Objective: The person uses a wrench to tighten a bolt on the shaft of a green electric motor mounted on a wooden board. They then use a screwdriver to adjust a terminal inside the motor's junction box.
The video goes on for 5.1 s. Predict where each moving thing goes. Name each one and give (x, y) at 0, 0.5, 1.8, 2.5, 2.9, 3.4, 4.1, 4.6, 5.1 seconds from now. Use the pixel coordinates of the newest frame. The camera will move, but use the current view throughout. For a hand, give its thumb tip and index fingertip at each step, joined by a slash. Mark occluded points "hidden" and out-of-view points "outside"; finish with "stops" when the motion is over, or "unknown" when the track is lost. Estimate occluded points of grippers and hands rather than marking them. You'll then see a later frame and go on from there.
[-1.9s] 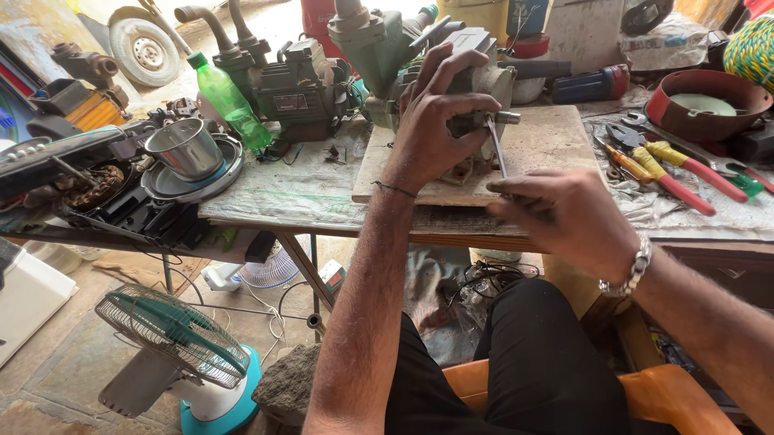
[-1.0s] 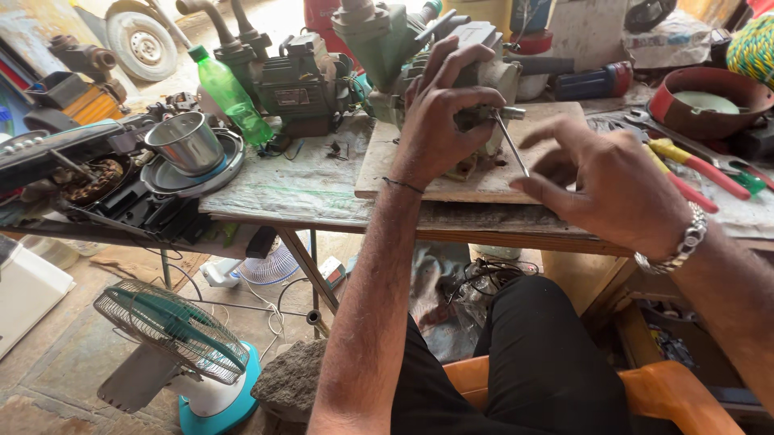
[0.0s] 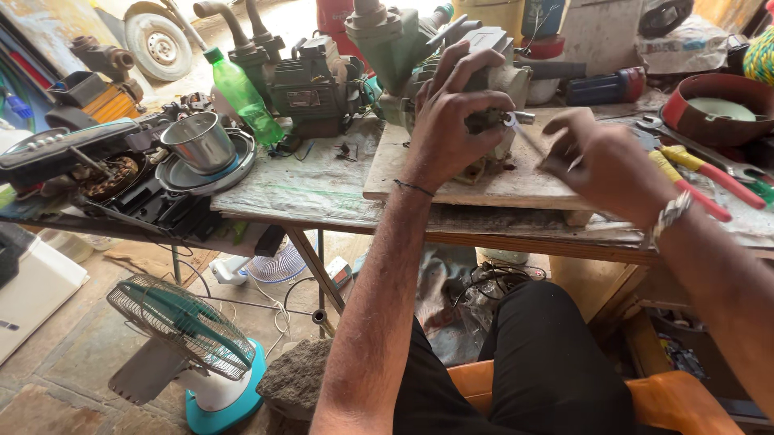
silver open-end wrench: (532, 140) (537, 112) (519, 137) (610, 113) (618, 120) (624, 118) (728, 128) (753, 125) (740, 127)
left hand: (505, 130)/(514, 109) (515, 122)/(524, 104) (499, 118)/(509, 100) (497, 109)/(487, 101) (486, 113)/(487, 103) (535, 101)/(520, 100) (653, 160)/(666, 145) (682, 156)/(686, 138) unknown
right hand: (538, 166)/(545, 139) (557, 127)/(566, 116) (520, 185)/(530, 168) (622, 138)/(627, 132) (629, 136)/(636, 132) (633, 137)/(645, 122) (698, 149)/(744, 115) (717, 143)/(762, 109) (713, 135)/(737, 109)

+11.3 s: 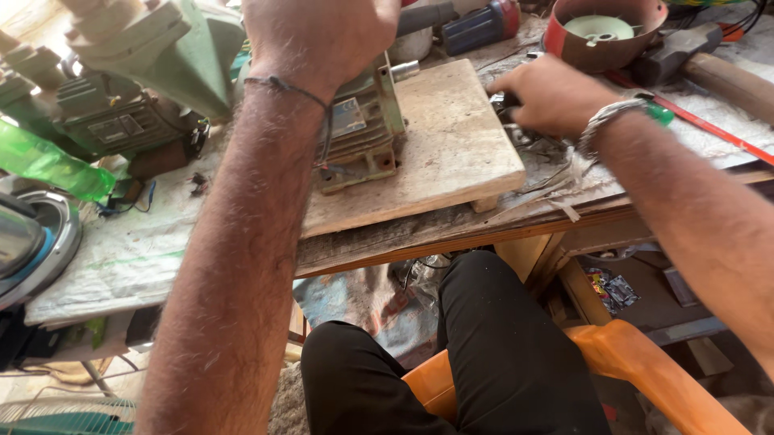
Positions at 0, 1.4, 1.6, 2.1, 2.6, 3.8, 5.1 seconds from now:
wooden board with feet: (393, 163) (393, 163) (393, 163) (393, 163) (365, 156) (357, 139) (372, 151)
right hand: (510, 114)/(489, 97) (423, 41)/(403, 40) (340, 14)/(331, 7) (323, 140)/outside (435, 208)/(430, 156) (439, 175)/(433, 140) (384, 101)/(407, 27)

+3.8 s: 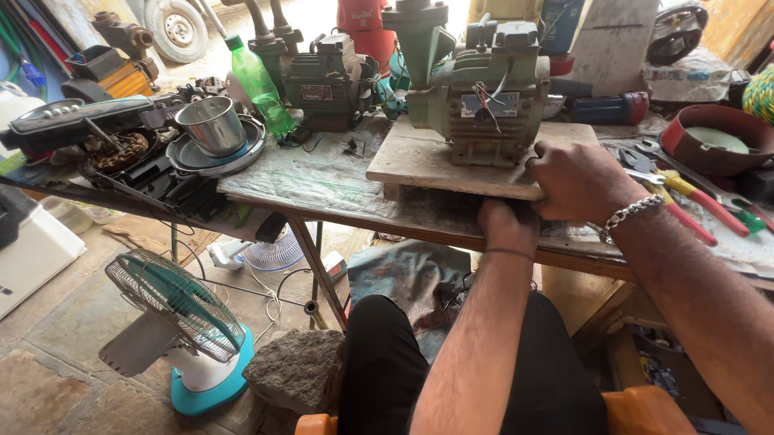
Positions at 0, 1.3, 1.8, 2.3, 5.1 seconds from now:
green electric pump motor: (475, 92) (475, 92) (481, 110) (485, 124) (483, 127)
wooden board with feet: (484, 157) (493, 170) (495, 179) (496, 182) (496, 186)
left hand: (493, 155)/(502, 135) (482, 168)/(506, 152) (476, 182)/(505, 163) (468, 194)/(499, 171) (496, 200)/(506, 193)
right hand: (538, 209)/(543, 180) (534, 131)/(569, 89) unknown

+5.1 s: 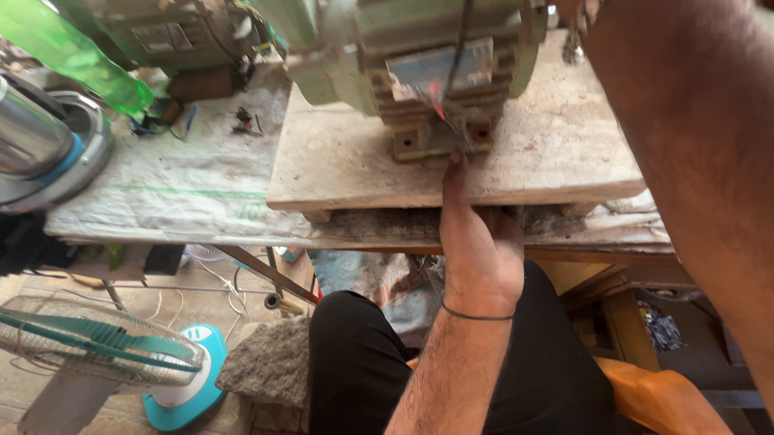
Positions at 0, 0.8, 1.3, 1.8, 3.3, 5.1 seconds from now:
green electric pump motor: (417, 58) (405, 54) (398, 42) (404, 43) (403, 53) (421, 21)
wooden board with feet: (453, 135) (443, 126) (436, 118) (440, 112) (440, 116) (451, 128)
left hand: (454, 162)/(468, 143) (475, 138)/(471, 135) (463, 128)/(463, 139) (426, 153)/(444, 131) (436, 128)/(450, 133) (457, 126)/(456, 123)
right hand: (441, 73)/(454, 53) (582, 364)/(582, 350) (585, 350)/(590, 350) (579, 352)/(592, 355) (559, 336)/(575, 329) unknown

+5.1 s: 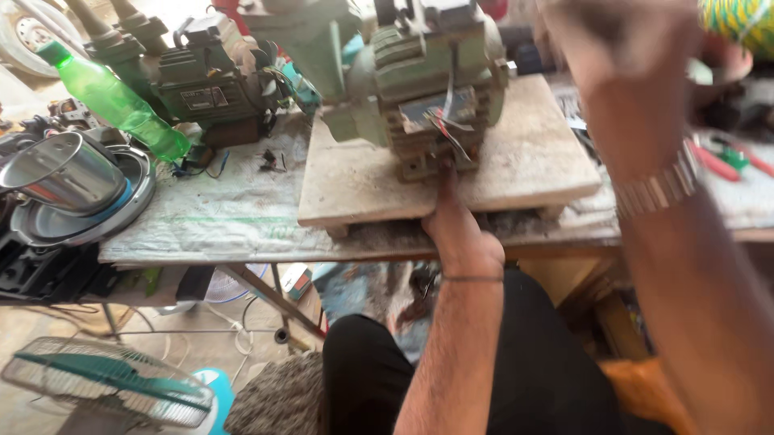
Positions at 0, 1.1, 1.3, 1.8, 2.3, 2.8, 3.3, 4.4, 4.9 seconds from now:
wooden board with feet: (443, 163) (447, 171) (445, 172) (448, 167) (448, 169) (441, 167) (431, 170) (425, 177) (429, 171)
left hand: (448, 161)/(447, 159) (445, 187)/(451, 172) (444, 186)/(453, 171) (444, 184)/(454, 169) (446, 186)/(455, 174) (445, 188)/(442, 179) (437, 188)/(433, 181) (424, 191)/(423, 182) (432, 189)/(429, 180)

